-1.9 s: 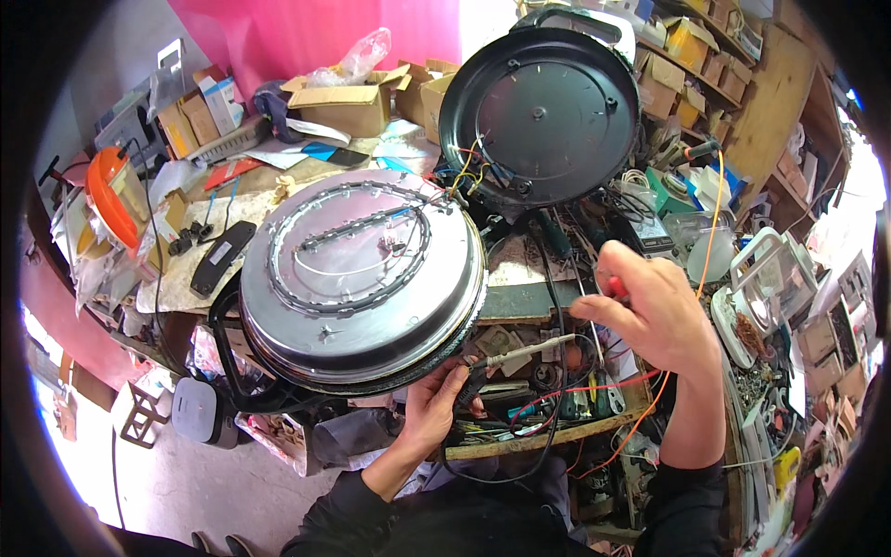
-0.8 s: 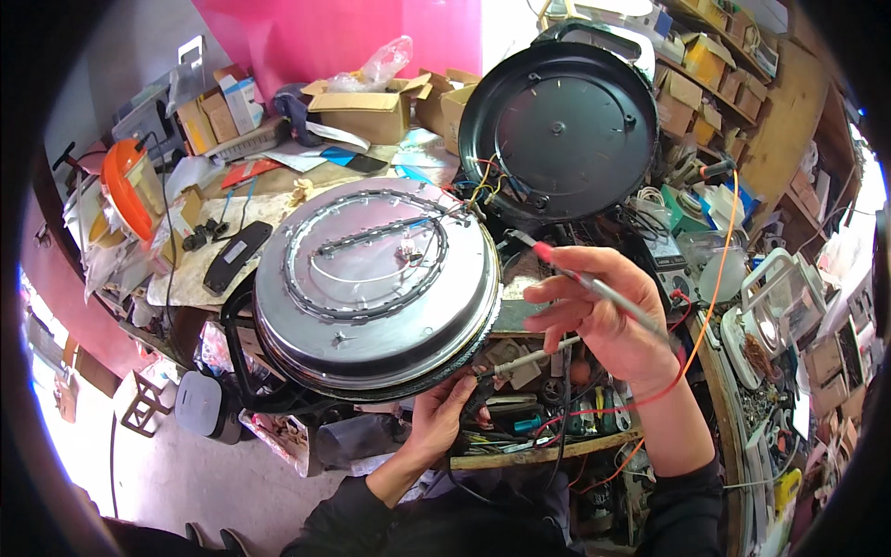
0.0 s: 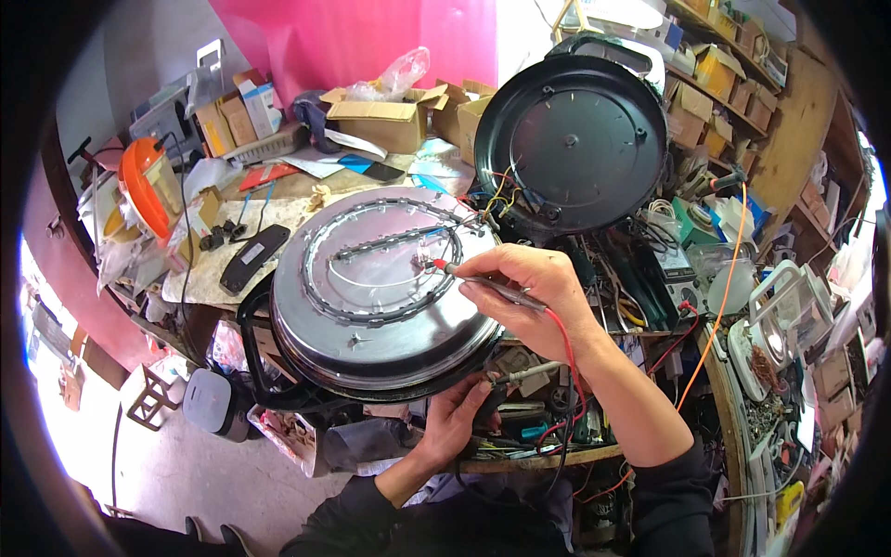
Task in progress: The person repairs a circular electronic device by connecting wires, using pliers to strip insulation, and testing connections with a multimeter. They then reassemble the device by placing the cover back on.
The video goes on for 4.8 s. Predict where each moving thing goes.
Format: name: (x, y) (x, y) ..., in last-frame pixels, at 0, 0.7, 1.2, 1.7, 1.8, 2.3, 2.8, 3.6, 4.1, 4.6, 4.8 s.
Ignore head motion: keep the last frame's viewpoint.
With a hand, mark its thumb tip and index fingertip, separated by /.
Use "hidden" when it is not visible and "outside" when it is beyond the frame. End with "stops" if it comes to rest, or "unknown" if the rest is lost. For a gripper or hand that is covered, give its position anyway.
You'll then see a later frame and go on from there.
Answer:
red multimeter probe: (487, 284) (475, 287) (482, 295) (559, 238) (579, 208) (528, 185) (489, 187) (483, 188) (538, 174) (522, 168) (519, 167)
multimeter probe with black lead: (529, 372) (506, 374) (524, 377) (544, 370) (541, 365) (530, 344) (520, 341) (523, 342) (525, 342) (531, 348) (529, 348)
right hand: (470, 291)/(469, 274) (457, 291)/(460, 275) (465, 300)/(459, 278) (544, 243)/(541, 215) (562, 216)/(562, 187) (510, 186)/(514, 181) (480, 191)/(486, 186) (484, 185)/(486, 182) (542, 169)/(522, 151) (523, 166)/(520, 154) (514, 160)/(509, 152)

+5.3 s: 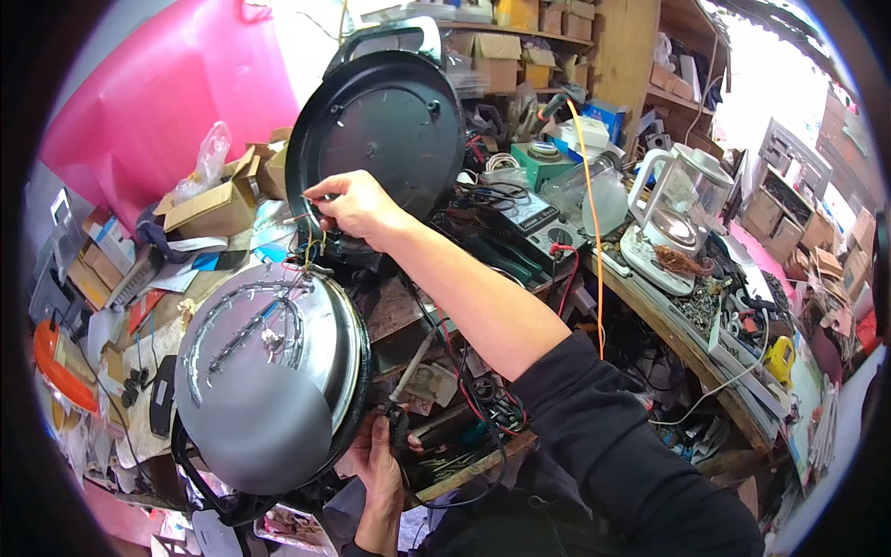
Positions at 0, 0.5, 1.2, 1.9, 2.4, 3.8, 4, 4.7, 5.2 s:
red multimeter probe: (320, 202) (324, 200) (366, 186) (368, 195) (367, 196) (440, 373) (442, 383) (355, 236) (325, 203)
multimeter probe with black lead: (412, 366) (409, 365) (428, 366) (426, 371) (430, 372) (423, 394) (431, 400) (454, 375) (438, 370)
black power plug with cord: (397, 427) (394, 428) (404, 425) (404, 430) (406, 426) (430, 421) (432, 419) (430, 426) (415, 424)
left hand: (379, 417)/(387, 405) (378, 417)/(384, 406) (384, 416)/(394, 407) (386, 418)/(394, 406) (389, 417)/(397, 407) (431, 429)/(413, 396) (435, 431)/(423, 409) (432, 429)/(422, 420) (418, 429)/(408, 419)
right hand: (315, 205)/(305, 199) (320, 201)/(309, 197) (362, 186)/(349, 179) (370, 195)/(351, 184) (371, 195)/(352, 183) (447, 380)/(441, 371) (451, 388)/(445, 379) (350, 231)/(342, 220) (329, 195)/(322, 189)

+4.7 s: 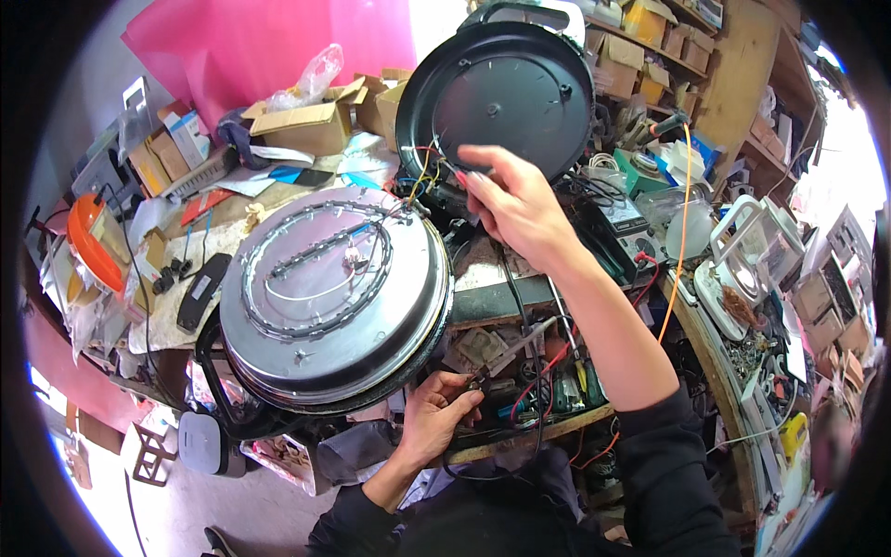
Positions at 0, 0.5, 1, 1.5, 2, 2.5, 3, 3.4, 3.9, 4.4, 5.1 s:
red multimeter probe: (471, 184) (437, 147) (448, 142) (451, 146) (412, 166) (398, 175) (419, 181) (439, 186) (467, 194) (544, 314) (511, 341)
multimeter probe with black lead: (515, 348) (500, 339) (507, 339) (509, 341) (511, 341) (504, 338) (495, 345) (497, 344) (501, 343) (506, 345) (480, 353)
left hand: (478, 394)/(469, 383) (462, 391)/(455, 379) (464, 391)/(456, 379) (471, 391)/(463, 380) (470, 392)/(458, 382) (468, 390)/(456, 380) (460, 389)/(450, 383) (458, 387)/(445, 380) (460, 386)/(451, 378) (468, 393)/(463, 380) (461, 387)/(453, 376)
right hand: (470, 177)/(460, 166) (444, 140)/(436, 133) (457, 150)/(441, 130) (458, 140)/(443, 124) (418, 176)/(416, 175) (411, 172)/(410, 170) (397, 174)/(397, 171) (396, 174)/(396, 171) (472, 197)/(474, 189) (536, 319)/(531, 309) (506, 341)/(497, 327)

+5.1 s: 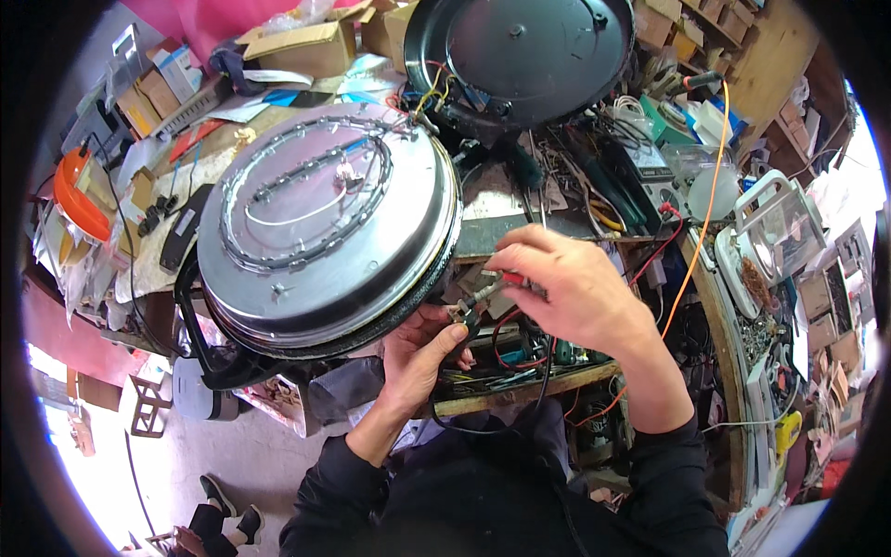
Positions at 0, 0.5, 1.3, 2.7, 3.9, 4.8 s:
red multimeter probe: (521, 281) (502, 308) (497, 245) hidden (457, 61) (551, 163)
multimeter probe with black lead: (483, 292) (484, 312) (515, 320) hidden (517, 319) (516, 327)
right hand: (515, 282)/(506, 265) (511, 308)/(517, 301) (507, 258)/(492, 240) (392, 96)/(394, 94) (463, 60)/(444, 51) (530, 189)/(529, 181)

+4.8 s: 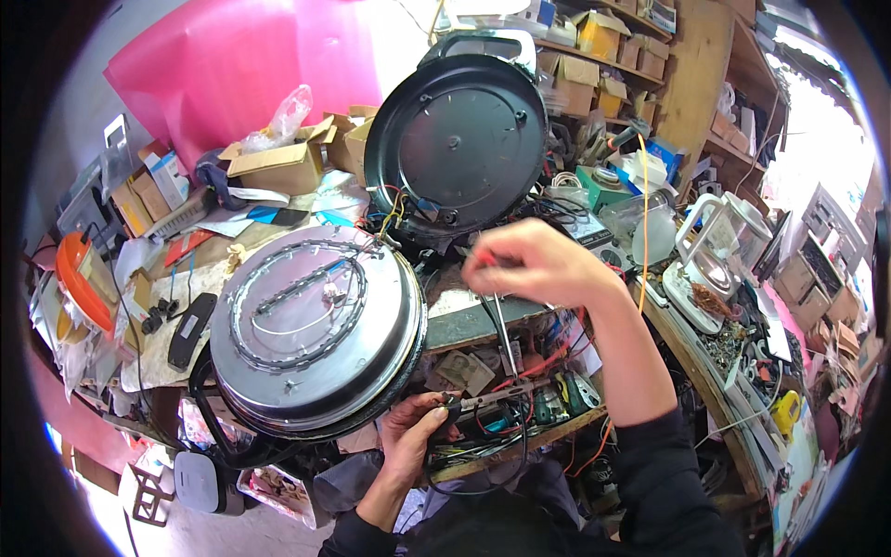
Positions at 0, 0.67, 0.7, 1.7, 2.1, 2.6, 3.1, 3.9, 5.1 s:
red multimeter probe: (490, 260) (561, 404) (571, 399) hidden hidden hidden hidden hidden hidden
black power plug with cord: (448, 409) (474, 406) (472, 405) (440, 423) (442, 417) hidden hidden (442, 414) (442, 414)
metal cutting pliers: hidden hidden hidden hidden hidden hidden hidden (637, 161) (430, 234)
left hand: (440, 411)/(441, 398) (473, 417)/(474, 394) (472, 415)/(472, 393) (448, 434)/(442, 412) (455, 444)/(452, 424) (464, 443)/(459, 423) (461, 441)/(458, 426) (453, 476)/(457, 456) (374, 195)/(368, 195)
right hand: (476, 285)/(476, 278) (551, 415)/(548, 398) (559, 408)/(557, 391) (553, 354)/(561, 352) (535, 327)/(551, 331) (558, 214)/(556, 208) (550, 210)/(546, 196) (632, 220)/(639, 209) (405, 210)/(427, 252)

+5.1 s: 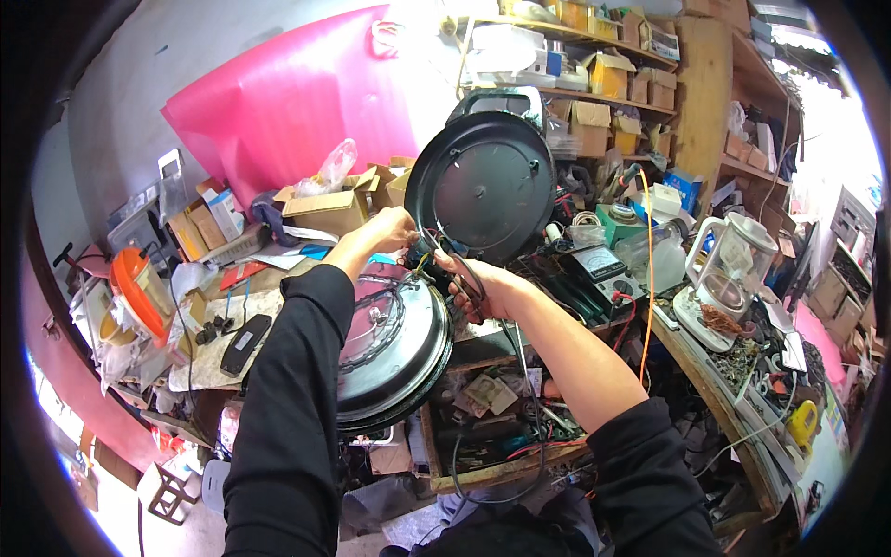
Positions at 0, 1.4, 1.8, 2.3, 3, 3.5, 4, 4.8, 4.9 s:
round black cover with handle: (480, 189) (480, 189) (480, 189) (480, 189) (478, 192) (480, 189) (473, 185) (449, 181) (451, 179)
metal cutting pliers: (459, 270) (514, 288) (600, 258) (578, 256) hidden hidden hidden hidden hidden
left hand: (413, 238)/(408, 238) (406, 233)/(399, 230) (405, 243)/(399, 235) (393, 259)/(390, 252) (422, 252)/(403, 240) (415, 254)/(415, 243) (410, 264)/(404, 252) (411, 260)/(401, 251) (414, 252)/(404, 244)
right hand: (438, 250)/(457, 286) (495, 275)/(508, 281) (586, 266)/(590, 269) (585, 267)/(581, 260) (547, 221)/(561, 209) (535, 211)/(546, 192) (522, 205)/(533, 183) (502, 219)/(517, 185) (504, 220)/(518, 185)

